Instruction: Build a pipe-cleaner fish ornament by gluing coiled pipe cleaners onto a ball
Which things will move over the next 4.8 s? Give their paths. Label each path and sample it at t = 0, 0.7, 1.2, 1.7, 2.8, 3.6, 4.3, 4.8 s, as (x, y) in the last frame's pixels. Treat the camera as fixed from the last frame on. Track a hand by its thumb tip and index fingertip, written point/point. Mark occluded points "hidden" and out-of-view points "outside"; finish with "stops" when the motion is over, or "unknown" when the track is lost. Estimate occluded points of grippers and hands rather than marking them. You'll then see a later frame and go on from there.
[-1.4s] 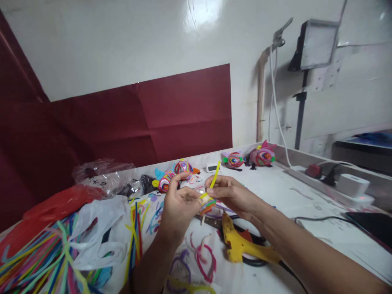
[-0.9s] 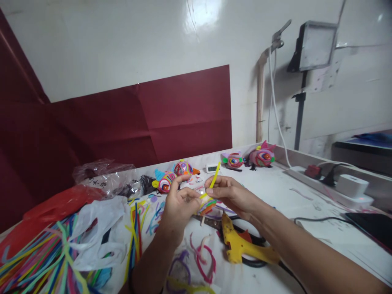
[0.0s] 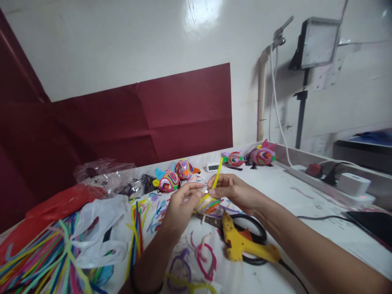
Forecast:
clear ball wrapped with pipe cleaners, with a loose yellow end: (206, 202) (210, 203) (207, 197) (202, 190) (188, 183) (188, 181) (191, 183) (193, 181)
yellow hot glue gun: (240, 242) (240, 242) (240, 242) (240, 242) (236, 235) (259, 207) stops
black-handled scissors: (238, 227) (238, 227) (238, 227) (238, 227) (238, 227) (238, 227) (233, 238) (231, 242)
left hand: (202, 192)/(203, 187) (211, 201)/(205, 195) (205, 194)/(201, 196) (199, 190)/(194, 191) (184, 180)/(181, 181) (185, 180)/(180, 181) (185, 181)/(181, 183) (191, 183)/(184, 181)
right hand: (208, 193)/(209, 188) (204, 200)/(207, 191) (207, 185)/(203, 183) (210, 183)/(207, 181) (250, 244)/(245, 246) (253, 226)/(250, 230) (254, 249)/(236, 236) (252, 261)/(241, 252)

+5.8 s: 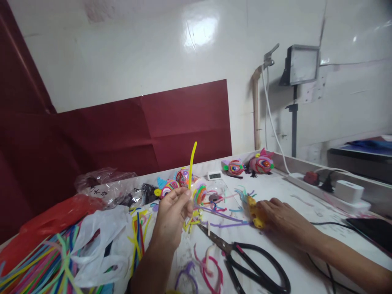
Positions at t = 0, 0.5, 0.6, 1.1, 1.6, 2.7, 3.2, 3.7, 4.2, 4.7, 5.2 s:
yellow hot glue gun: (257, 213) (265, 189) (263, 182) (249, 177) (237, 198) (233, 206) (234, 204) (234, 208) (236, 207) (236, 209) (238, 210)
right hand: (269, 220)/(257, 211) (267, 197)/(265, 187) (267, 189)/(265, 181) (253, 185)/(245, 177) (248, 214)/(238, 192) (239, 225)/(235, 203) (239, 223)/(238, 203) (238, 229)/(239, 208) (240, 229)/(242, 206) (238, 230)/(242, 209) (242, 233)/(245, 208)

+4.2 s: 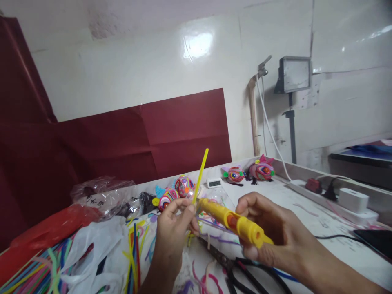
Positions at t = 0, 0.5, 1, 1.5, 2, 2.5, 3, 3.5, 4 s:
yellow hot glue gun: (235, 222) (234, 225) (236, 225) (234, 229) (237, 217) (234, 229) (238, 217) (236, 229) (239, 216)
right hand: (239, 248)/(241, 221) (237, 248)/(242, 224) (241, 252)/(244, 223) (240, 257)/(242, 227) (241, 241)/(245, 216) (240, 257)/(243, 225) (244, 244)/(249, 217) (243, 258)/(245, 227) (245, 238)/(251, 215)

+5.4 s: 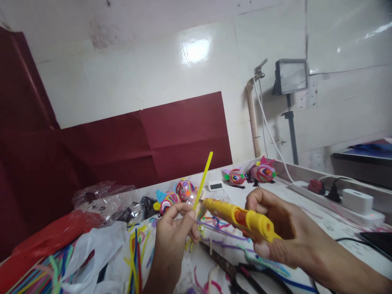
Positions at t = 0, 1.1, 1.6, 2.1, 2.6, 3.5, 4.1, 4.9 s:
clear ball wrapped with pipe cleaners, with a loose yellow end: (197, 206) (196, 206) (198, 204) (199, 202) (203, 203) (214, 215) (213, 214) (213, 218)
yellow hot glue gun: (241, 219) (241, 223) (244, 210) (247, 201) (253, 244) outside stops
left hand: (196, 209)/(192, 211) (196, 211)/(193, 213) (195, 209)/(192, 212) (195, 210)/(190, 211) (195, 210)/(192, 208) (210, 219)/(207, 222) (209, 218)/(206, 220) (204, 214)/(198, 222)
right hand: (254, 250)/(256, 218) (249, 252)/(253, 221) (252, 238)/(256, 210) (251, 226)/(255, 203) (266, 260)/(260, 239) (214, 201)/(221, 205) (215, 201)/(223, 203) (216, 200)/(222, 200)

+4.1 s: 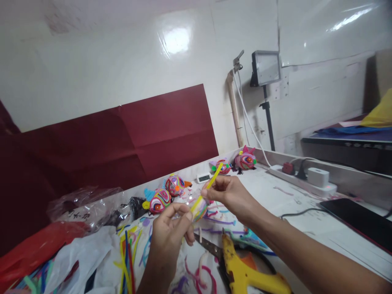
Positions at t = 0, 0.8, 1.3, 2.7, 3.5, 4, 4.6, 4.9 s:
clear ball wrapped with pipe cleaners, with a loose yellow end: (197, 207) (197, 211) (197, 211) (196, 215) (194, 212) (179, 203) (180, 204) (181, 207)
yellow hot glue gun: (243, 272) (243, 272) (243, 272) (243, 272) (243, 272) (243, 272) (237, 275) (238, 247)
left hand: (193, 211)/(191, 213) (188, 208)/(183, 217) (184, 211)/(183, 216) (193, 212)/(193, 219) (191, 211)/(189, 216) (173, 202)/(169, 206) (172, 203)/(169, 207) (174, 204)/(172, 208)
right hand: (197, 194)/(206, 195) (199, 193)/(205, 192) (202, 197)/(205, 191) (194, 202)/(200, 204) (198, 197)/(201, 202) (245, 267)/(230, 261) (259, 287)/(234, 268) (253, 267)/(248, 250)

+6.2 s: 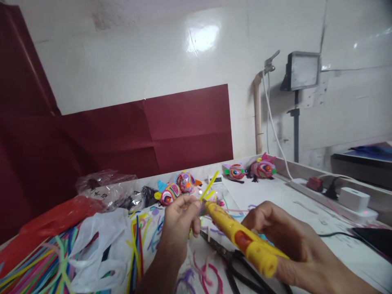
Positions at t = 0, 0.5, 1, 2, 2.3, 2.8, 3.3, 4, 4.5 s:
yellow hot glue gun: (244, 239) (249, 235) (250, 240) (255, 238) (260, 233) (259, 237) (259, 237) (259, 239) (263, 234)
right hand: (256, 254)/(257, 237) (263, 249)/(261, 234) (263, 256)/(263, 240) (265, 255)/(267, 238) (274, 252)/(271, 233) (272, 256)/(271, 236) (268, 255)/(270, 236) (269, 260)/(272, 238) (273, 251)/(276, 234)

